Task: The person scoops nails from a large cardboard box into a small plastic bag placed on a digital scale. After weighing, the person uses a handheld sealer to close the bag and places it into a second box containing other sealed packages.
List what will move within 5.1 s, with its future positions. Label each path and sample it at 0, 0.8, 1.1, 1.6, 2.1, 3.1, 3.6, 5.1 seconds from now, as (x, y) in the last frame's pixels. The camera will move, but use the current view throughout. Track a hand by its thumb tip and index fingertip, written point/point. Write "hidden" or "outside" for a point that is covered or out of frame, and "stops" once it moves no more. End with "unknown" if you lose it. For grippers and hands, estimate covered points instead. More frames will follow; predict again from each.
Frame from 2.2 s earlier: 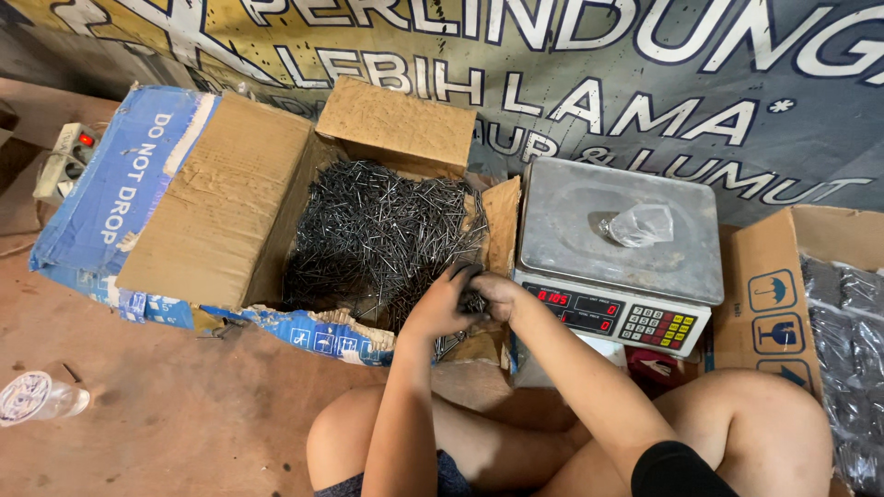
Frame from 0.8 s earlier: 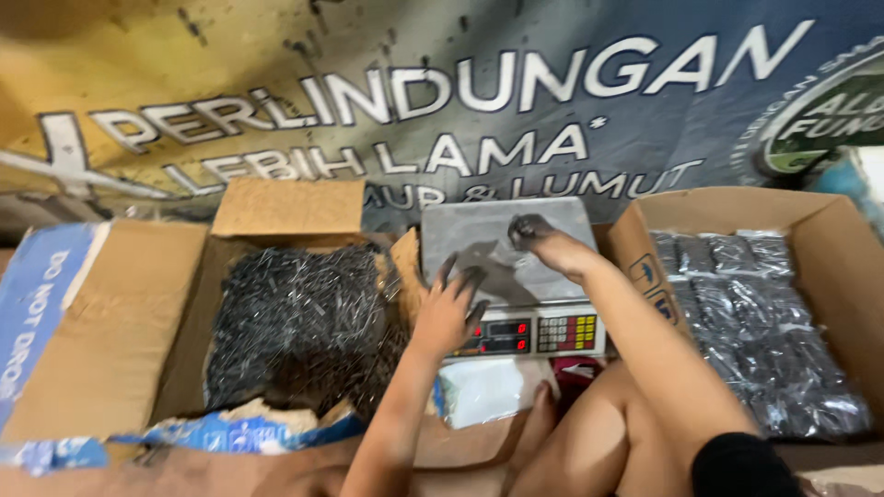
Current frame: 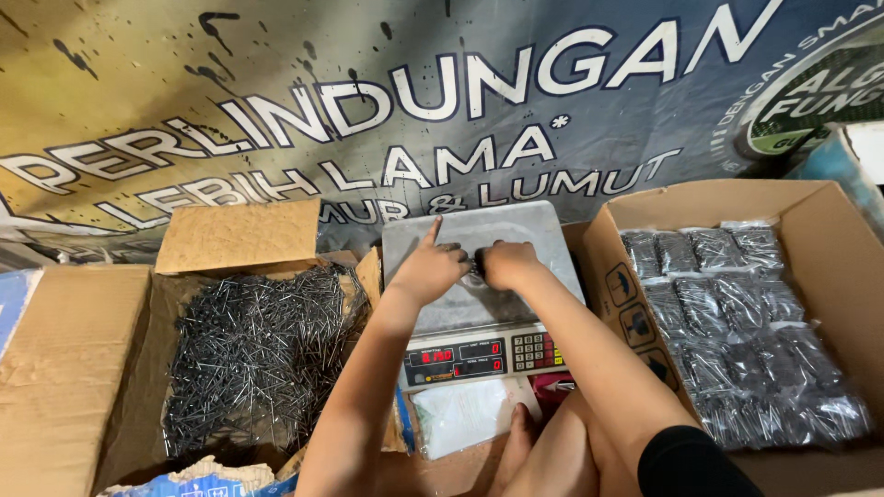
left hand: (456, 272)/(473, 274) (460, 281)/(472, 277) (460, 286)/(472, 281) (470, 289)/(473, 271) (288, 411)/(249, 391) (192, 405)/(205, 399) (187, 408)/(197, 401) (220, 396)/(228, 392)
right hand: (485, 277)/(489, 270) (492, 276)/(494, 261) (491, 279)/(498, 262) (499, 266)/(494, 248) (367, 377)/(363, 342) (268, 434)/(286, 359) (268, 417)/(293, 353) (334, 439)/(320, 377)

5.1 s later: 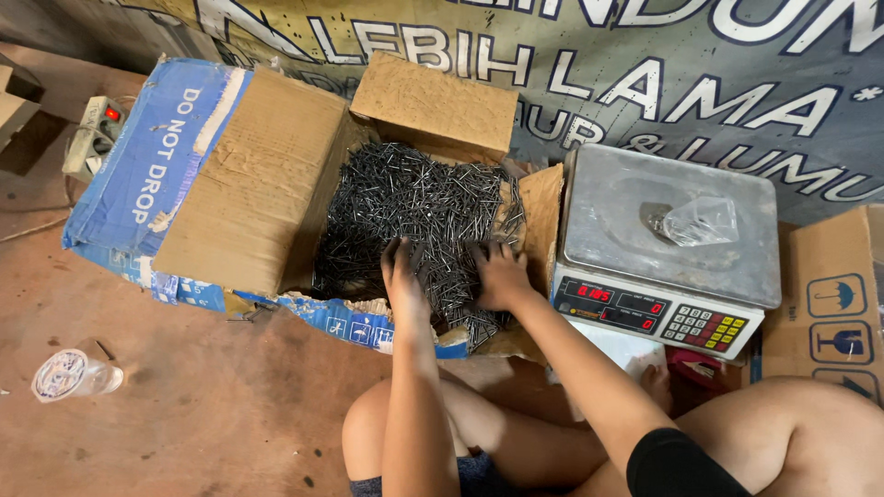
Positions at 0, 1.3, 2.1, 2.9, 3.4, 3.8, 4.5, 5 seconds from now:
handful of dark nails: hidden (469, 265) (483, 265) (488, 257) (486, 259) (497, 254) (494, 285) (494, 282)
left hand: (405, 240)/(397, 241) (446, 244)/(434, 241) (512, 309)/(468, 235) (496, 272)/(489, 254) (496, 284)/(463, 234) (516, 291)/(468, 241) (517, 324)/(499, 249) (512, 317)/(496, 251)
right hand: (473, 321)/(470, 261) (468, 285)/(475, 253) (479, 273)/(481, 257) (477, 279)/(474, 260) (476, 261)/(480, 253) (484, 243)/(496, 240) (477, 288)/(479, 288) (473, 281)/(471, 279)

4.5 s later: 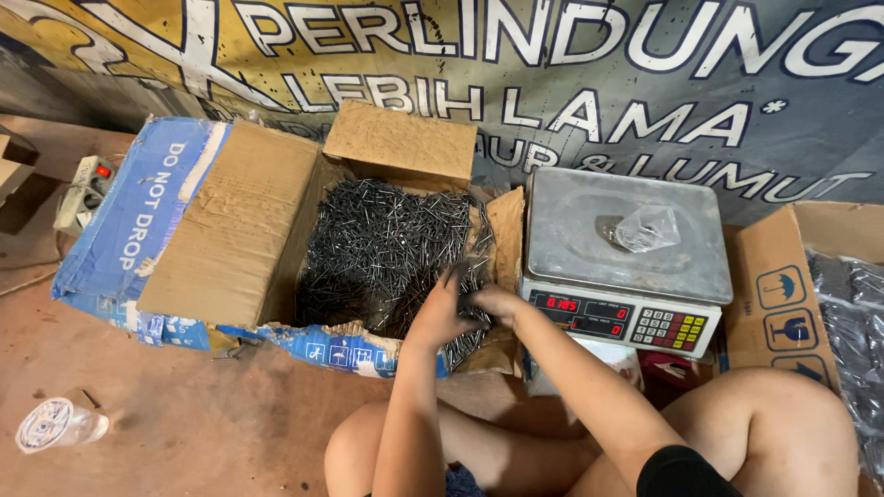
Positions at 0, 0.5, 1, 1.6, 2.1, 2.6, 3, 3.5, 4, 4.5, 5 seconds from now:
handful of dark nails: (468, 304) (469, 302) (471, 301) (469, 294) (468, 293) (468, 293) (458, 287) (462, 285) (476, 297) (471, 301) (476, 305)
left hand: (490, 338)/(468, 269) (485, 333)/(467, 272) (489, 331)/(472, 270) (499, 324)/(467, 264) (491, 315)/(461, 270) (493, 302)/(486, 302) (478, 300)/(478, 299) (486, 305)/(464, 285) (494, 328)/(471, 257) (490, 324)/(467, 270) (499, 347)/(483, 277)
right hand: (453, 309)/(456, 309) (449, 303)/(449, 301) (454, 302)/(450, 298) (455, 292)/(452, 293) (462, 274)/(461, 281) (459, 259)/(467, 264) (475, 253)/(475, 260) (463, 264)/(468, 270) (459, 278)/(456, 285) (453, 289)/(454, 288) (456, 294)/(453, 299)

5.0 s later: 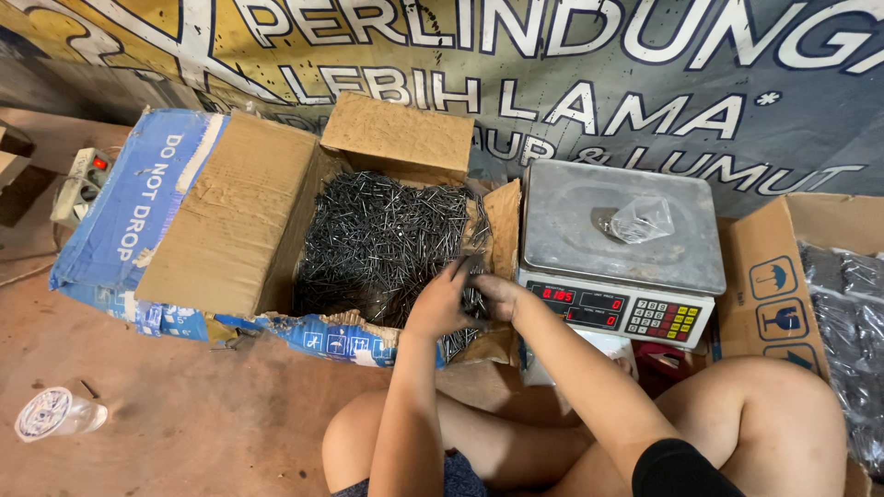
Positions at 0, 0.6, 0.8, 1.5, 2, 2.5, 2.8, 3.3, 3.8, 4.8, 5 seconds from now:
handful of dark nails: (472, 297) (473, 297) (475, 296) (474, 297) (473, 301) (559, 277) (676, 196) (647, 211) (649, 212) (648, 212) (660, 216)
left hand: (495, 338)/(479, 269) (490, 330)/(476, 269) (489, 327)/(478, 265) (495, 324)/(479, 271) (487, 329)/(478, 278) (550, 350)/(516, 265) (619, 273)/(634, 244) (635, 225)/(645, 224) (634, 217)/(639, 219) (636, 221)/(635, 221) (638, 232)/(645, 221)
right hand: (452, 287)/(450, 292) (460, 292)/(458, 294) (461, 286)/(455, 289) (455, 294)/(453, 293) (462, 318)/(443, 306) (550, 288)/(541, 295) (650, 195)/(652, 196) (649, 231)/(643, 222) (662, 231)/(656, 221) (658, 227)/(659, 219) (673, 230)/(668, 221)

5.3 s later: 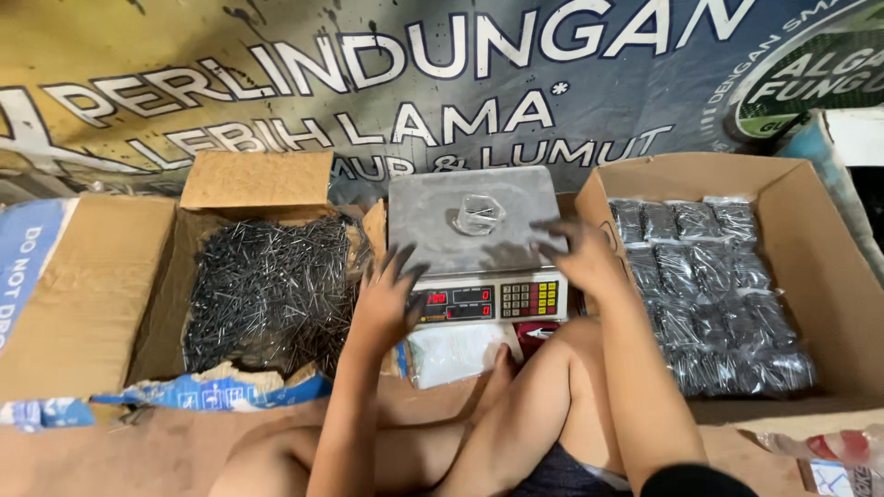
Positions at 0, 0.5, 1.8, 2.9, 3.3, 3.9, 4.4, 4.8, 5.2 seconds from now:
left hand: (432, 304)/(428, 277) (427, 406)/(419, 371) (304, 320)/(263, 303) (278, 316)/(245, 309) (277, 314)/(244, 306) (283, 315)/(247, 307) (283, 310)/(251, 299) (282, 314)/(269, 302) (306, 320)/(310, 305)
right hand: (534, 255)/(530, 235) (497, 352)/(495, 327) (374, 354)/(329, 341) (355, 346)/(325, 309) (344, 355)/(326, 322) (344, 352)/(345, 316) (336, 367)/(352, 344) (326, 341)/(339, 337) (313, 324)/(308, 326)

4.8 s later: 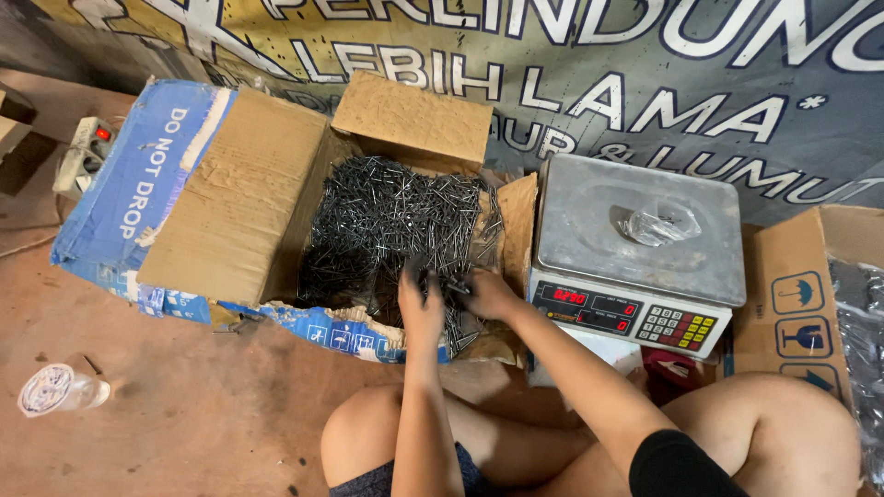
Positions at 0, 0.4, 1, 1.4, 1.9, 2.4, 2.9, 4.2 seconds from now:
handful of dark nails: (450, 286) (453, 281) (461, 280) (465, 284) (472, 293) (472, 297) stops
left hand: (438, 269)/(423, 252) (453, 281)/(455, 265) (461, 286)/(464, 259) (470, 284)/(445, 254) (490, 324)/(463, 262) (499, 324)/(461, 260) (491, 322)/(466, 269) (501, 325)/(476, 265)
right hand: (454, 305)/(464, 304) (450, 285)/(440, 285) (454, 253)/(458, 261) (461, 268)/(465, 271) (452, 274)/(453, 278) (454, 290)/(450, 286) (450, 288)/(443, 281) (456, 290)/(454, 280)

